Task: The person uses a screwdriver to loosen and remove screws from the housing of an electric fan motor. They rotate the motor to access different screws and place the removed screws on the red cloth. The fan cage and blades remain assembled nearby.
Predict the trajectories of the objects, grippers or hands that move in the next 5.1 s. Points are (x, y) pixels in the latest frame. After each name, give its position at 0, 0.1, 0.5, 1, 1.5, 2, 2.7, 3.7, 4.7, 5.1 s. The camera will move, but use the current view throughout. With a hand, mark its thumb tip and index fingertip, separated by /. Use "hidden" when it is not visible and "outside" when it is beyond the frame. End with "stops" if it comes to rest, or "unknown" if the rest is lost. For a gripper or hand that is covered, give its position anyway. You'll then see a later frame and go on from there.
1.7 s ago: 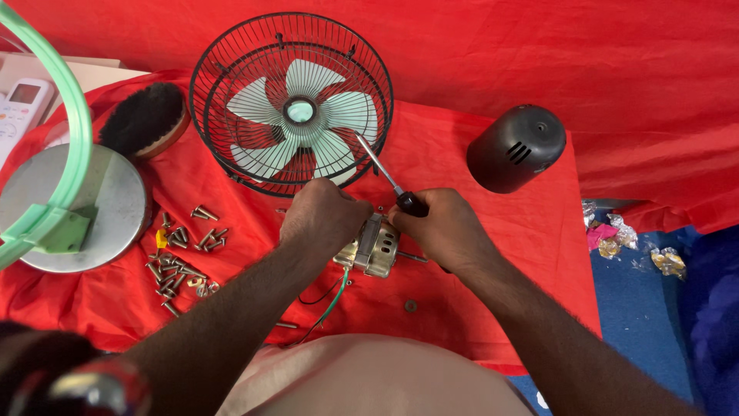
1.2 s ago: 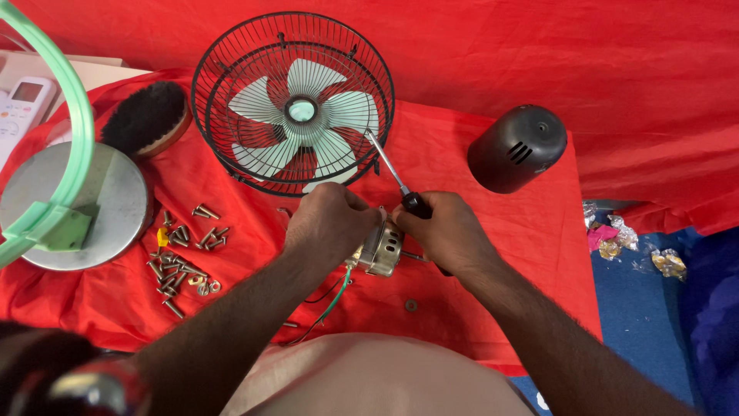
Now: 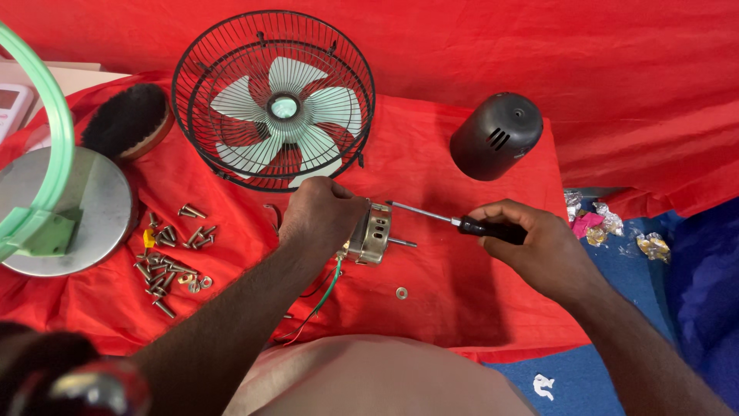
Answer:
black-handled screwdriver: (463, 224) (459, 227) (457, 228) (455, 227) (453, 226) (451, 226) (438, 219) (424, 240) (415, 238) (410, 241)
metal fan motor: (366, 233) (366, 233) (365, 232) (364, 231) (361, 233) (359, 231) (341, 214) (320, 226) (312, 222) (306, 218)
left hand: (363, 207)/(356, 215) (363, 206)/(355, 212) (361, 205)/(354, 212) (360, 203)/(353, 209) (358, 203)/(348, 207) (365, 198)/(345, 199) (366, 221)/(323, 189) (343, 237)/(299, 201) (331, 240)/(289, 195) (325, 239)/(284, 188)
right hand: (484, 243)/(476, 222) (483, 246)/(471, 223) (476, 246)/(468, 224) (470, 247)/(474, 226) (473, 255)/(478, 234) (472, 254)/(479, 234) (464, 245)/(465, 225) (455, 257)/(475, 271) (438, 272)/(451, 242) (436, 279)/(453, 249)

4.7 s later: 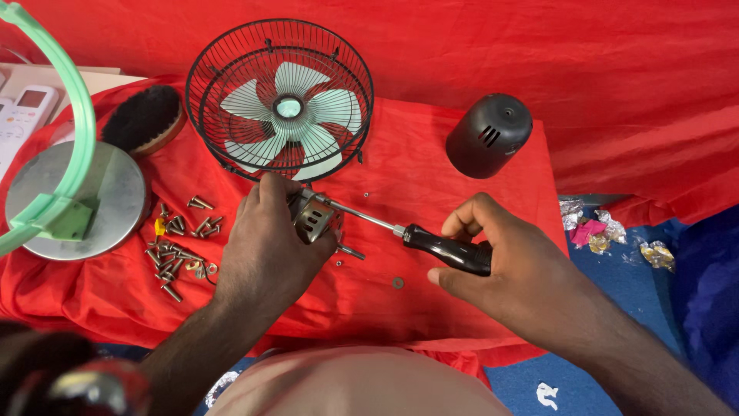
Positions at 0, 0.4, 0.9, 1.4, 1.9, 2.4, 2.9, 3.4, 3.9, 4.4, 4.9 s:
black-handled screwdriver: (409, 235) (405, 239) (407, 234) (413, 213) (394, 184) (385, 189) (388, 202) (391, 202) (390, 218) (397, 215) (394, 214)
metal fan motor: (313, 220) (308, 215) (310, 214) (319, 215) (336, 239) (328, 234) (318, 232) stops
left hand: (331, 237)/(292, 193) (325, 236)/(288, 187) (329, 232)/(289, 187) (342, 223)/(301, 180) (347, 226)/(320, 210) (339, 224)/(308, 202) (330, 230)/(299, 192) (334, 229)/(309, 197) (335, 231)/(307, 200) (339, 230)/(299, 194) (338, 227)/(307, 202)
right hand: (429, 267)/(444, 240) (430, 276)/(448, 248) (437, 264)/(451, 253) (453, 250)/(465, 212) (430, 174)/(460, 133) (412, 188)/(450, 157) (412, 195)/(428, 176) (406, 221)/(425, 171) (404, 236)/(409, 197) (430, 230)/(445, 215) (421, 238)/(442, 200)

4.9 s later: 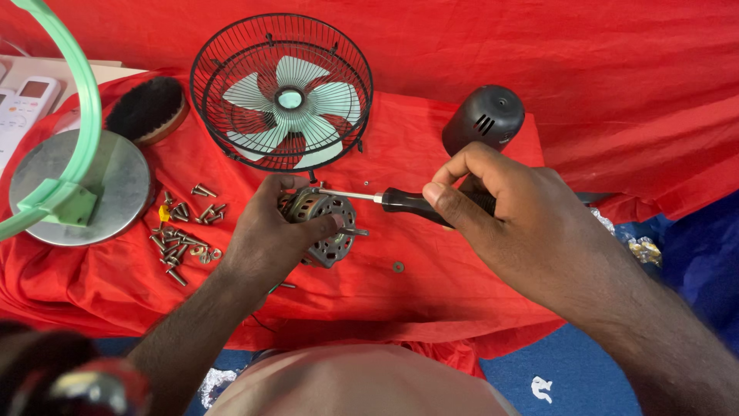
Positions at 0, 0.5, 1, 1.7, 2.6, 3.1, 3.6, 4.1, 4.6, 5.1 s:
black-handled screwdriver: (397, 201) (399, 201) (402, 202) (408, 191) (409, 196) (417, 195) (418, 187) (420, 189) (420, 193) (418, 194)
metal fan motor: (319, 225) (319, 222) (321, 220) (324, 209) (324, 211) (328, 208) stops
left hand: (340, 216)/(309, 192) (337, 221)/(298, 178) (345, 218)/(309, 185) (341, 213)/(312, 176) (345, 212)/(314, 174) (348, 209)/(319, 169) stops
right hand: (424, 224)/(444, 188) (419, 226)/(441, 170) (419, 228)/(434, 179) (422, 221)/(450, 171) (429, 234)/(440, 185) (453, 213)/(467, 196) (471, 188)/(477, 190) (473, 196)/(483, 195) (443, 216)/(463, 170) (443, 225)/(459, 172)

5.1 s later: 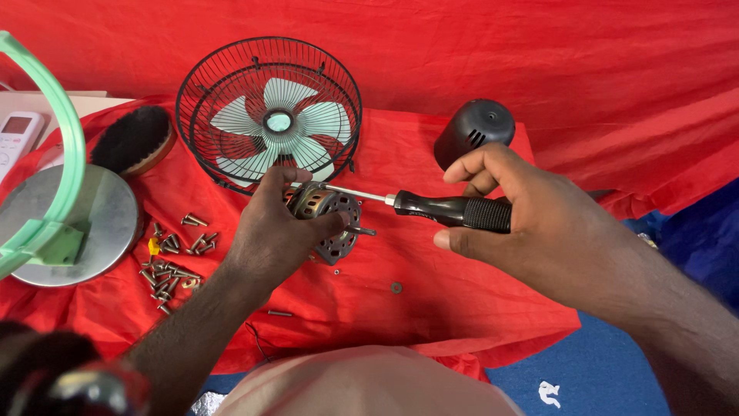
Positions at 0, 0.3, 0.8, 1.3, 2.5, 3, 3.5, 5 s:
black-handled screwdriver: (411, 203) (414, 201) (413, 203) (414, 201) (415, 208) (415, 209) (418, 204) (427, 213)
metal fan motor: (324, 221) (326, 221) (325, 218) (327, 218) (328, 224) (329, 226) (331, 227) (339, 226)
left hand: (345, 222)/(312, 184) (346, 221)/(313, 185) (346, 218)/(311, 180) (349, 217)/(314, 179) (352, 221)/(317, 187) (351, 226)/(317, 189) (352, 226)/(321, 188) (360, 228)/(327, 185)
right hand: (437, 232)/(449, 179) (462, 212)/(470, 205) (435, 225)/(451, 174) (439, 224)/(451, 190) (433, 240)/(446, 195) (440, 250)/(451, 193) (434, 229)/(450, 190) (460, 215)/(473, 211)

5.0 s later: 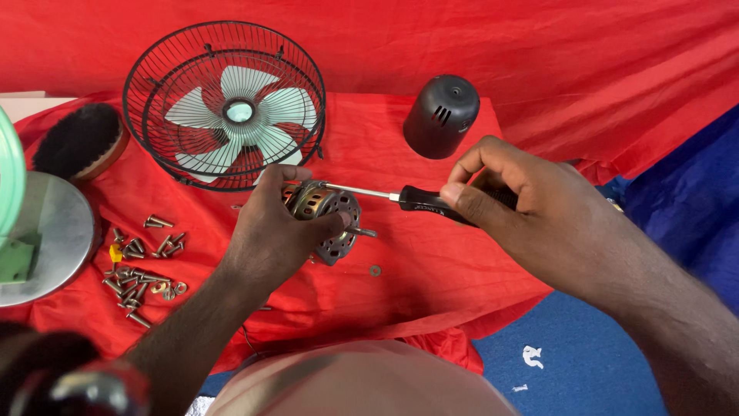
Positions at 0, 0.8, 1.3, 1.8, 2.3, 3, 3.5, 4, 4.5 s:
black-handled screwdriver: (413, 199) (417, 202) (418, 200) (413, 194) (403, 197) (390, 194) (385, 187) (388, 179) (389, 178)
metal fan motor: (323, 220) (324, 217) (325, 217) (322, 217) (315, 217) (301, 221) (299, 222) (300, 218) (301, 215)
left hand: (345, 220)/(306, 178) (351, 217)/(311, 177) (348, 221)/(312, 176) (348, 217)/(307, 174) (336, 217)/(295, 170) (326, 220)/(283, 184) (324, 220)/(281, 183) (323, 215)/(282, 177) (325, 210)/(283, 179)
right hand: (447, 198)/(458, 193) (470, 214)/(479, 210) (461, 203)/(479, 205) (480, 181)/(482, 193) (426, 205)/(442, 178) (431, 200)/(442, 197) (436, 189)/(440, 183) (436, 180)/(444, 160) (438, 160)/(439, 162)

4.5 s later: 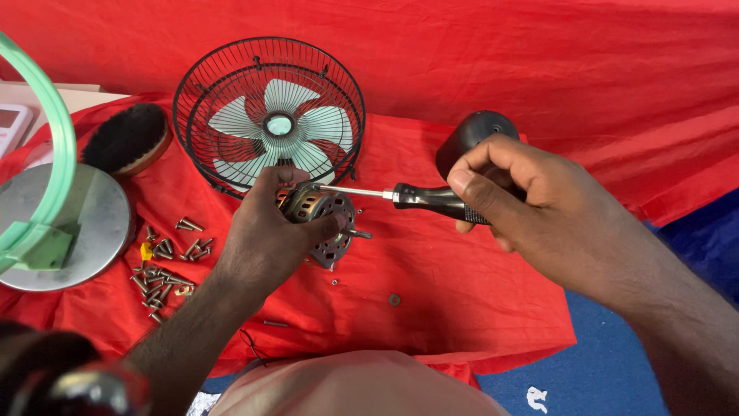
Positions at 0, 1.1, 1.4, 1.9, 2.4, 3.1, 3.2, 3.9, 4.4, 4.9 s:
black-handled screwdriver: (409, 196) (416, 206) (413, 207) (411, 208) (409, 207) (409, 198) (409, 198) (402, 205) (398, 208) (399, 212)
metal fan motor: (319, 223) (325, 222) (325, 222) (323, 222) (320, 220) (318, 219) (316, 223) (310, 229) (307, 233) (307, 235)
left hand: (343, 221)/(305, 187) (348, 225)/(315, 180) (346, 226)/(315, 179) (346, 223)/(317, 183) (342, 220)/(312, 177) (340, 219)/(305, 184) (341, 222)/(304, 182) (333, 228)/(294, 188) (329, 231)/(291, 196) (330, 231)/(292, 197)
right hand: (459, 184)/(459, 186) (450, 228)/(470, 208) (445, 200)/(458, 196) (453, 215)/(471, 215) (442, 226)/(457, 216) (434, 229)/(447, 180) (433, 223)/(446, 190) (428, 225)/(442, 184) (425, 239)/(433, 180) (424, 239)/(430, 205)

